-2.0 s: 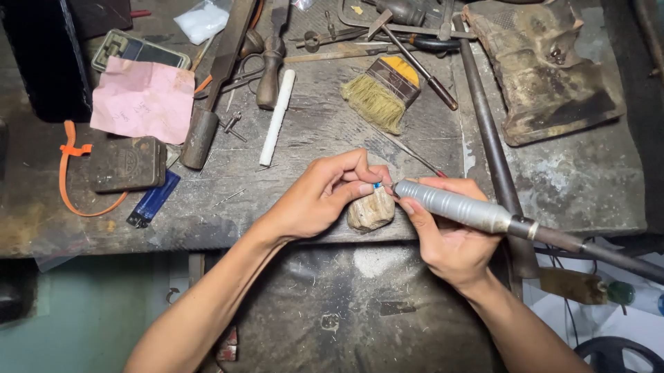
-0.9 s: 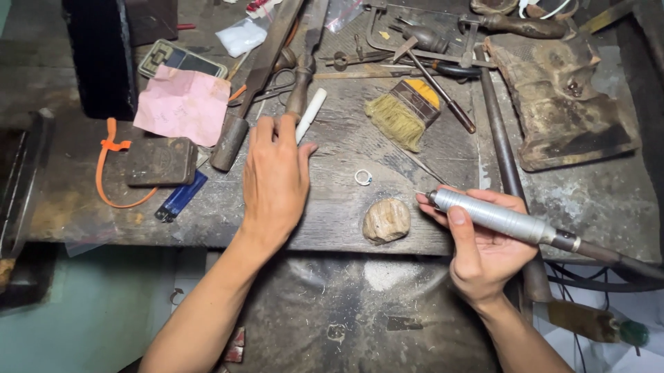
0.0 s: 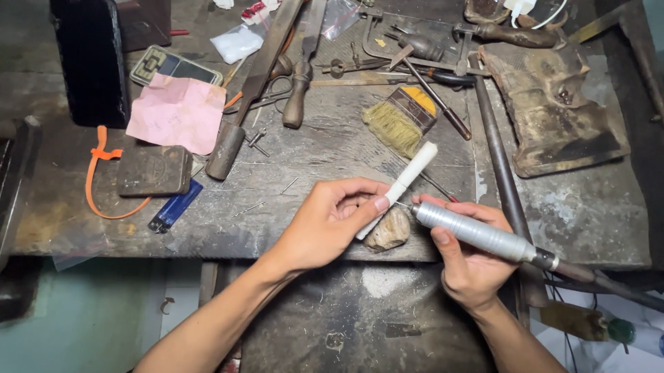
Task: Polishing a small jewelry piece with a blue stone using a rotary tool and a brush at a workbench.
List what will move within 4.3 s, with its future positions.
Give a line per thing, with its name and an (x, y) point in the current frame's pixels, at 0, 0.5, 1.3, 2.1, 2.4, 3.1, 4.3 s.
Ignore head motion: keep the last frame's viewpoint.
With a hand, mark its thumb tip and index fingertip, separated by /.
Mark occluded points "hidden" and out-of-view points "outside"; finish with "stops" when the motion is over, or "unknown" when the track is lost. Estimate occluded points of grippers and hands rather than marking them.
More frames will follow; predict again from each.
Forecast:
silver ring with blue stone: (361, 185) (361, 185) (395, 205) stops
silver rotary tool handpiece: (482, 236) (507, 217) (484, 224) stops
white wax stick: (397, 191) (329, 144) (306, 126) stops
left hand: (388, 203)/(399, 195) (348, 169)/(351, 145) (392, 207)/(399, 198) (395, 207)/(397, 208) stops
right hand: (435, 228)/(453, 209) (474, 208)/(486, 193) (452, 212)/(462, 203) (440, 214)/(455, 201) (432, 216)/(452, 205) (428, 213)/(443, 204) (424, 213)/(437, 202)

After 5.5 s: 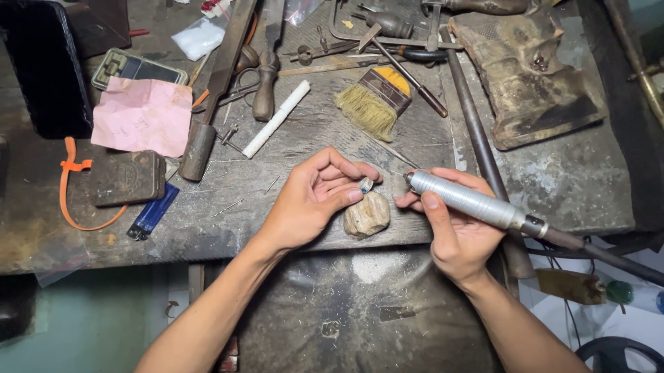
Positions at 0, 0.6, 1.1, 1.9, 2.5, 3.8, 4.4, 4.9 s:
silver ring with blue stone: (366, 184) (366, 183) (347, 178) (347, 178) (347, 178) hidden hidden (340, 165)
silver rotary tool handpiece: (473, 204) (475, 200) (474, 199) (468, 201) (466, 202) (455, 219) (481, 207) (488, 193)
white wax stick: (276, 119) (276, 119) (276, 119) (343, 148) (364, 181) (372, 167) (280, 117) (280, 117)
left hand: (363, 195)/(359, 175) (362, 186)/(366, 167) (327, 163)/(333, 148) (322, 177)/(325, 176) (345, 215)/(335, 192) (349, 213)/(372, 195) (340, 183)/(364, 166) (336, 169)/(349, 155)
right hand: (424, 193)/(435, 174) (425, 190)/(435, 169) (425, 190)/(436, 168) (418, 193)/(427, 170) (418, 193)/(427, 171) (408, 214)/(421, 192) (449, 197)/(447, 183) (452, 185)/(482, 169)

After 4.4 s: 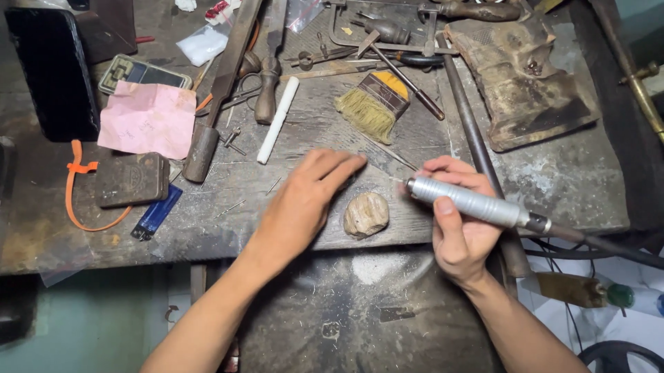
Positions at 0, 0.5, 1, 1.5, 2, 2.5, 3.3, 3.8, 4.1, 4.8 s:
silver ring with blue stone: hidden (338, 165) (345, 294) (329, 240) (371, 187) (372, 192) stops
silver rotary tool handpiece: (474, 204) (482, 191) (482, 190) (483, 189) (473, 189) (458, 205) stops
left hand: (338, 183)/(362, 166) (335, 169)/(347, 156) (344, 303)/(346, 280) (320, 248)/(333, 217) (368, 194)/(379, 172) (367, 194)/(369, 191) (368, 194)/(369, 191) (368, 194)/(367, 195) stops
right hand: (443, 194)/(442, 181) (447, 183)/(476, 168) (446, 185)/(465, 170) (447, 185)/(467, 171) (435, 187)/(450, 169) (419, 199)/(435, 189) (412, 199)/(432, 189) (409, 202)/(430, 192) (404, 202)/(424, 193) (403, 202)/(423, 192)

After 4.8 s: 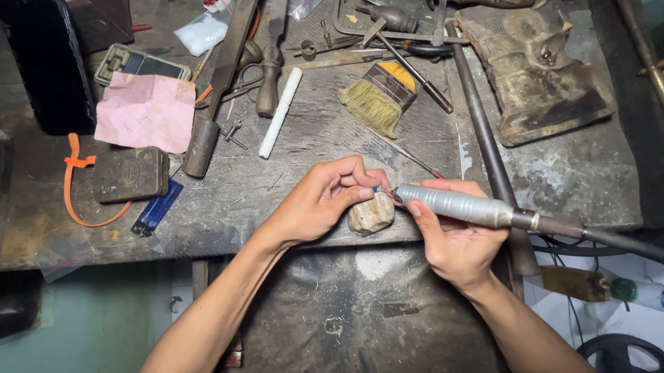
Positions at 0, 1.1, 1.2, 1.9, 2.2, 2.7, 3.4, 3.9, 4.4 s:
right hand: (410, 200)/(432, 189) (412, 198)/(433, 191) (418, 196)/(436, 189) (405, 206)/(428, 196) (399, 207)/(425, 198) (396, 205)/(418, 194) (398, 203)/(419, 191) (396, 204)/(419, 191) (394, 204)/(413, 191)

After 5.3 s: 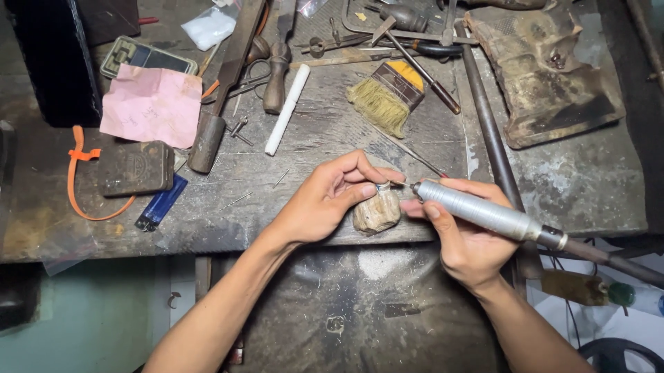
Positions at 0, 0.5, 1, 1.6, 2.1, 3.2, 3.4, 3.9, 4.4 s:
silver ring with blue stone: (382, 186) (378, 184) (360, 176) (377, 253) (382, 286) (343, 222) (343, 222) (343, 222) (365, 189)
silver rotary tool handpiece: (486, 214) (482, 207) (485, 204) (487, 208) (486, 208) (473, 212) (471, 217) (479, 209) (504, 181)
white wax stick: (287, 110) (287, 110) (287, 110) (287, 110) (287, 110) (385, 139) (392, 151) (333, 129) (298, 110)
left hand: (377, 188)/(384, 185) (371, 193)/(373, 176) (363, 186)/(367, 166) (375, 262)/(385, 240) (389, 303)/(396, 261) (358, 181)/(367, 175) (374, 192)/(381, 186) (319, 162)/(316, 151) (359, 192)/(374, 169)
right hand: (422, 203)/(439, 185) (428, 196)/(444, 175) (437, 192)/(454, 173) (436, 198)/(449, 178) (437, 198)/(450, 178) (430, 204)/(440, 185) (424, 209)/(434, 189) (455, 202)/(443, 183) (490, 178)/(496, 153)

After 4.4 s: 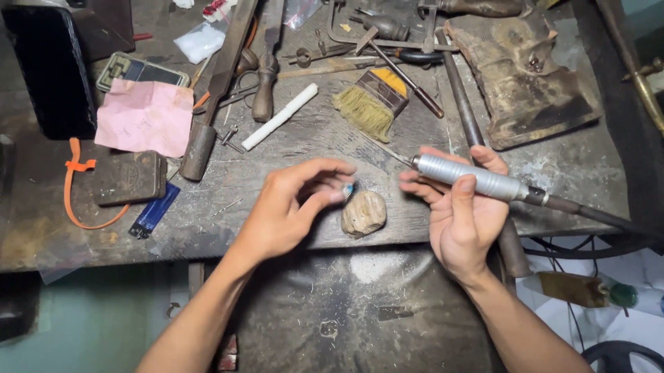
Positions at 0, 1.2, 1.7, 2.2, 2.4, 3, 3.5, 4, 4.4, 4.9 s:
silver ring with blue stone: (348, 191) (370, 190) stops
silver rotary tool handpiece: (478, 180) (457, 196) (456, 197) (458, 201) (457, 201) (456, 206) (452, 209) stops
left hand: (340, 193)/(354, 171) (364, 192)/(370, 185) (367, 193)/(370, 186) (367, 193)/(368, 192) stops
right hand: (464, 177)/(471, 154) (433, 188)/(432, 179) (429, 192)/(431, 180) (433, 193)/(437, 182) (427, 191)/(434, 180) (417, 194)/(430, 182) (411, 197)/(421, 187) (404, 199)/(416, 188) (416, 201)/(425, 192) (417, 197)/(426, 189)

